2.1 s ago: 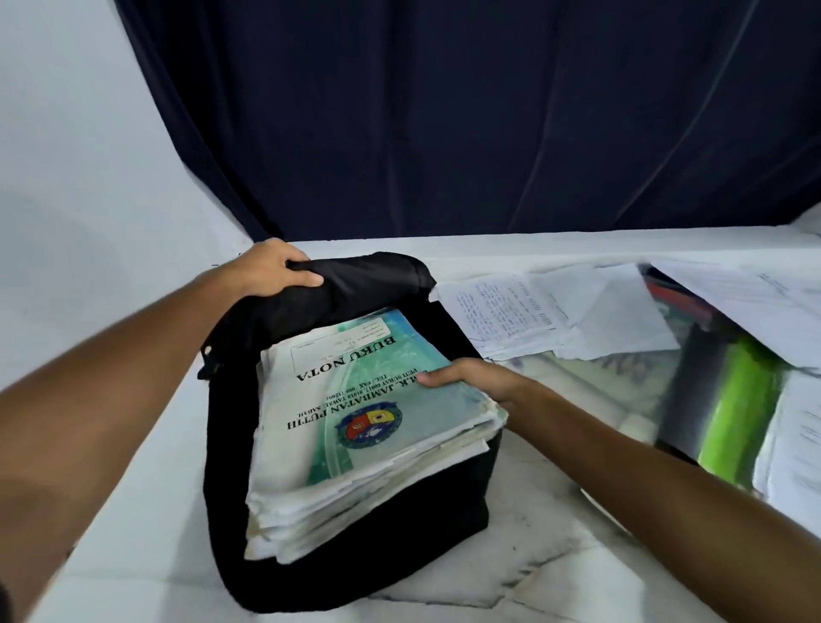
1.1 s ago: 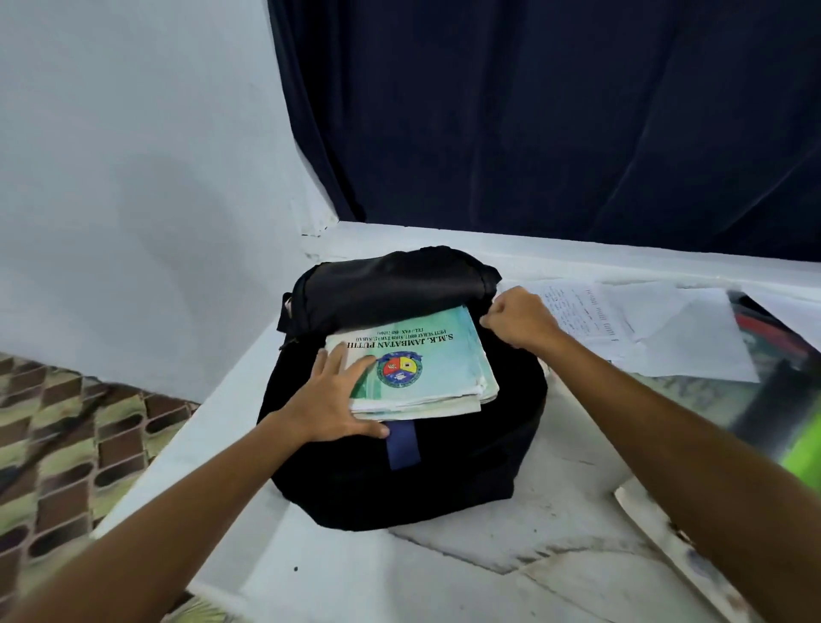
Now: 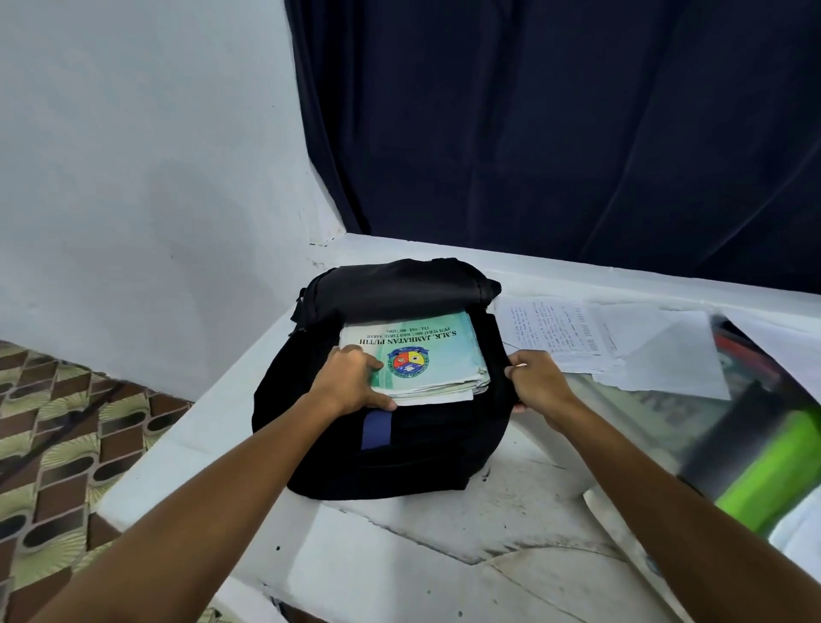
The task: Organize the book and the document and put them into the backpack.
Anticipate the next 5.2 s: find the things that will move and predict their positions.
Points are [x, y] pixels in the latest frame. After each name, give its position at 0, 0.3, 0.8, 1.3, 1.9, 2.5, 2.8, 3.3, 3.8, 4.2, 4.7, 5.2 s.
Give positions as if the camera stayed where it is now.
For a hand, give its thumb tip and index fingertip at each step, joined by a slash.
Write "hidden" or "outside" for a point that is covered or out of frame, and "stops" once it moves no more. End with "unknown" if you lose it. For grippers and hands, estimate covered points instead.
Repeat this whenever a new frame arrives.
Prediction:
stack of green and white notebooks: [417, 356] [378, 355] [429, 351] stops
black backpack: [385, 392] [494, 354] stops
stack of printed papers with orange highlights: [782, 349] [782, 349] [782, 349] [782, 349] outside outside outside outside outside outside outside outside
left hand: [399, 411]/[379, 371] [490, 390]/[473, 338] [814, 515]/[789, 485] outside/[817, 477] [820, 350]/[792, 349] outside outside outside outside outside outside outside
right hand: [512, 373]/[501, 379] [554, 386]/[543, 393] outside outside outside outside outside outside outside outside outside outside

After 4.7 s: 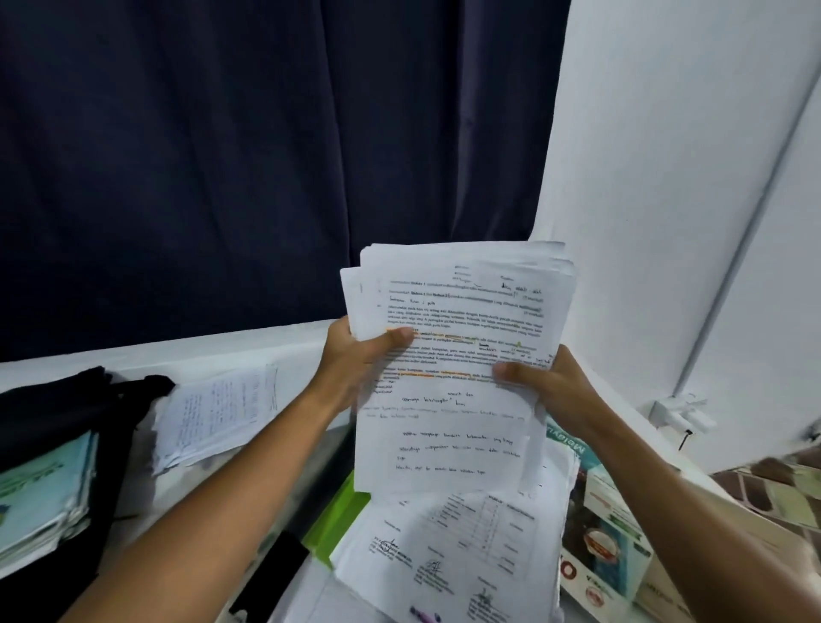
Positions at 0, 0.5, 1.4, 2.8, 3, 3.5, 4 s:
stack of printed papers with orange highlights: [455, 366] [462, 364] [480, 359] [465, 517] stops
green folder with clear cover and forms: [443, 540] [443, 540] [443, 540] [443, 540] [443, 540] [443, 540] [379, 463]
left hand: [409, 335]/[407, 314] [422, 347]/[416, 328] [430, 358]/[427, 344] [420, 493]/[400, 474] [421, 488]/[403, 456] [423, 473]/[412, 464] [298, 435]/[283, 442]
right hand: [493, 375]/[490, 342] [501, 354]/[498, 334] [511, 368]/[513, 354] [521, 520]/[539, 503] [519, 520]/[554, 510] [549, 528]/[556, 539] [544, 475]/[562, 479]

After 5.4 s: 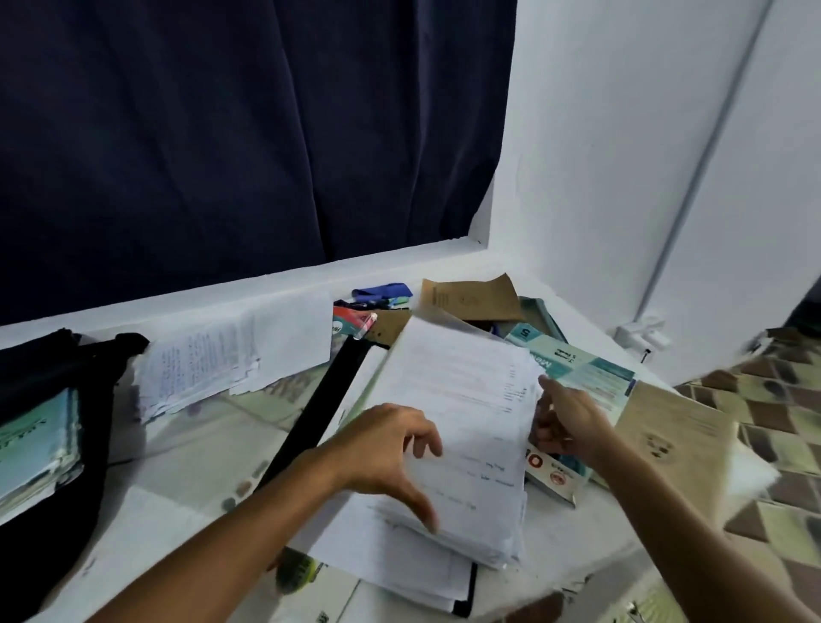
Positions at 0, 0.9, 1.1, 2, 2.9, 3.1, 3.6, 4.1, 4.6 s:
stack of printed papers with orange highlights: [452, 430] [454, 436] [463, 394] [429, 320] [56, 485] outside outside outside [11, 426]
green folder with clear cover and forms: [443, 434] [438, 438] [448, 394] [413, 316] outside outside outside outside outside
left hand: [443, 524]/[441, 456] [406, 390]/[386, 387] [405, 360]/[398, 353] [382, 337]/[370, 309] outside outside outside outside outside
right hand: [537, 381]/[538, 409] [517, 425]/[517, 425] [518, 388]/[513, 376] [461, 335]/[455, 304] [115, 481]/[107, 441] [10, 562]/[8, 511] [9, 603]/[8, 556] [31, 549]/[30, 525] [34, 449]/[84, 415]

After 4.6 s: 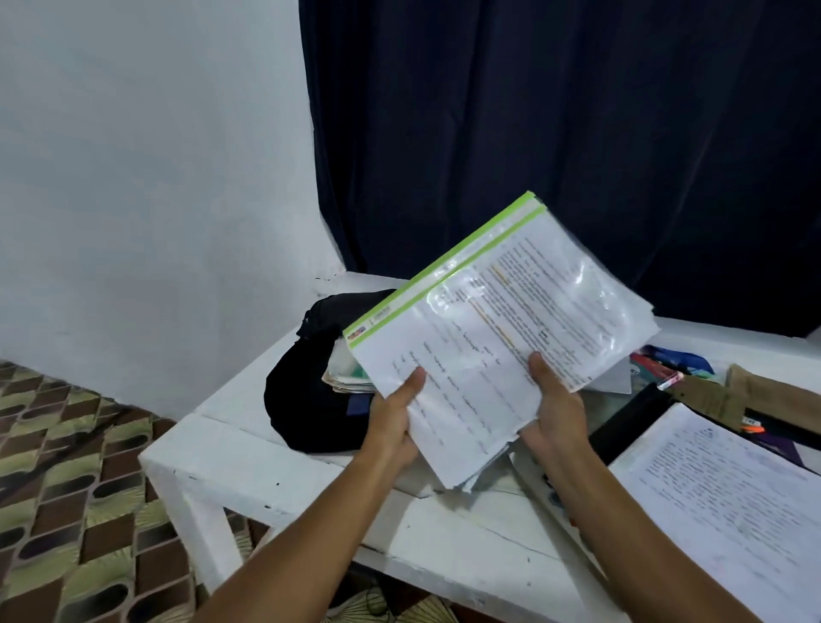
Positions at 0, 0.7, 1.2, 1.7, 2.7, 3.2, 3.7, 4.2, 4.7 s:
black backpack: [318, 379] [318, 379] [318, 379] [353, 392] [375, 395] [376, 402] [366, 380] [354, 355] [354, 355]
stack of printed papers with orange highlights: [503, 337] [417, 395] [398, 384] [415, 374] [400, 345] [389, 348] [368, 360] [362, 357] [362, 357]
green folder with clear cover and forms: [494, 329] [416, 389] [398, 380] [416, 374] [407, 351] [395, 353] [373, 366] stops
stack of small handwritten notes: [613, 378] [613, 378] [613, 378] [613, 378] [613, 378] [613, 378] [613, 378] [613, 378] [554, 339]
left hand: [432, 372]/[428, 365] [353, 366]/[349, 363] [337, 325]/[324, 346] [346, 319]/[342, 310] [366, 277]/[341, 270] [363, 295]/[340, 283] [407, 321]/[405, 309] [512, 335]/[506, 330] [499, 330]/[471, 328]
right hand: [523, 354]/[526, 348] [524, 405]/[483, 379] [486, 414]/[458, 384] [439, 389]/[445, 380] [373, 347]/[400, 360] [347, 329]/[359, 351] [401, 360]/[401, 374] [607, 353]/[605, 359] [626, 341]/[626, 350]

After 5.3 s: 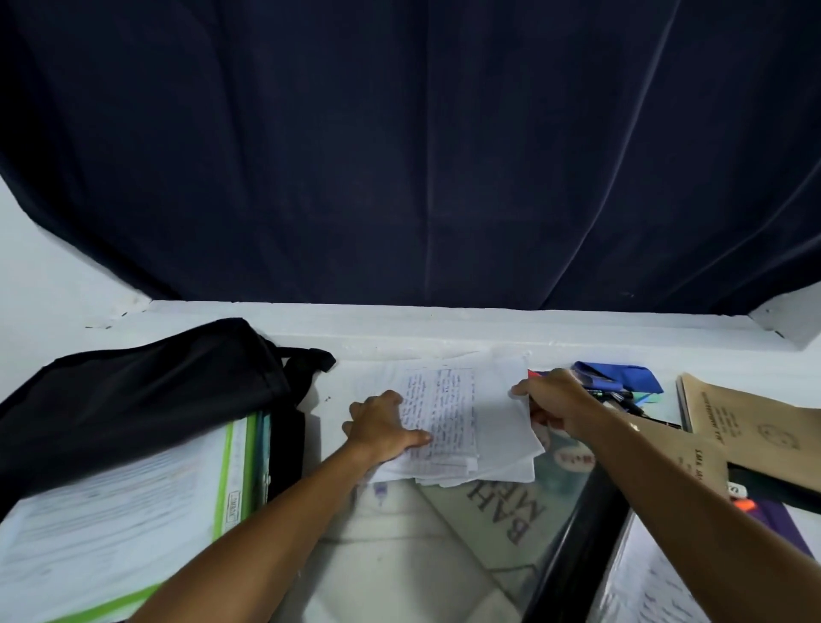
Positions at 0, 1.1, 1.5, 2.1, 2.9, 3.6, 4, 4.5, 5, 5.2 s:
stack of small handwritten notes: [452, 421] [474, 416] [479, 422] [486, 394] outside outside outside outside outside outside
left hand: [433, 433]/[399, 398] [422, 415]/[393, 414] [454, 412]/[449, 419] [451, 392]/[443, 360] outside outside outside outside outside outside
right hand: [512, 397]/[522, 400] [493, 417]/[502, 385] [492, 428]/[488, 406] [515, 398]/[507, 372] outside outside outside outside outside outside

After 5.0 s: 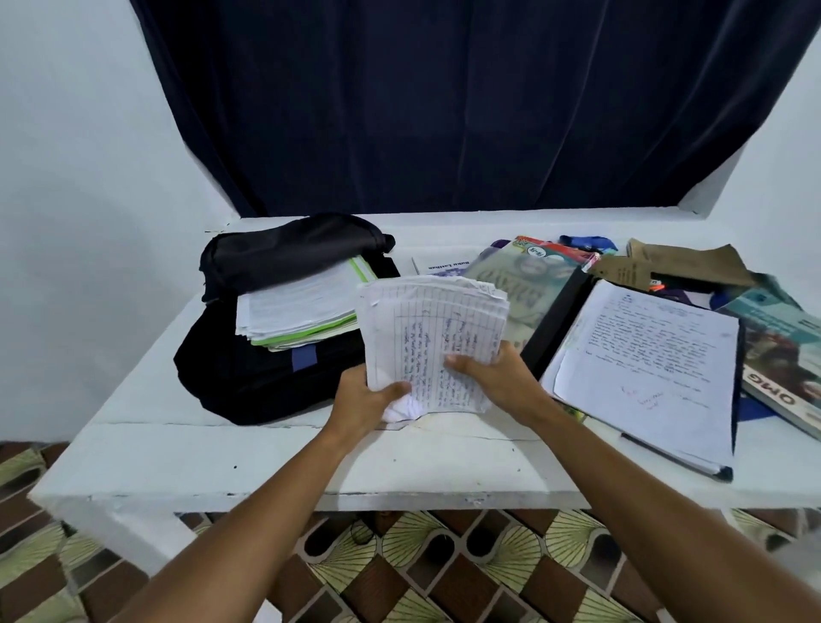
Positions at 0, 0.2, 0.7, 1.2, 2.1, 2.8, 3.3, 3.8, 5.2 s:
stack of small handwritten notes: [430, 347] [431, 350] [598, 314] [641, 301] [622, 337] [542, 293] [525, 299] [520, 302] [479, 291]
clear plastic sleeve: [520, 295] [520, 295] [520, 295] [499, 302] [494, 291] [483, 283] [487, 279] [479, 286] [474, 294]
left hand: [409, 385]/[400, 367] [413, 393]/[404, 372] [491, 289]/[491, 305] [541, 321]/[518, 303] [514, 298]/[522, 289] [518, 283]/[528, 279] [526, 279]/[535, 277] [521, 286]/[527, 281] [515, 296]/[520, 293]
right hand: [445, 357]/[445, 347] [448, 368]/[448, 355] [609, 329]/[611, 309] [654, 315]/[648, 303] [630, 332]/[614, 326] [555, 300]/[555, 300] [553, 306]/[544, 303] [553, 312]/[546, 312] [566, 272]/[506, 304]

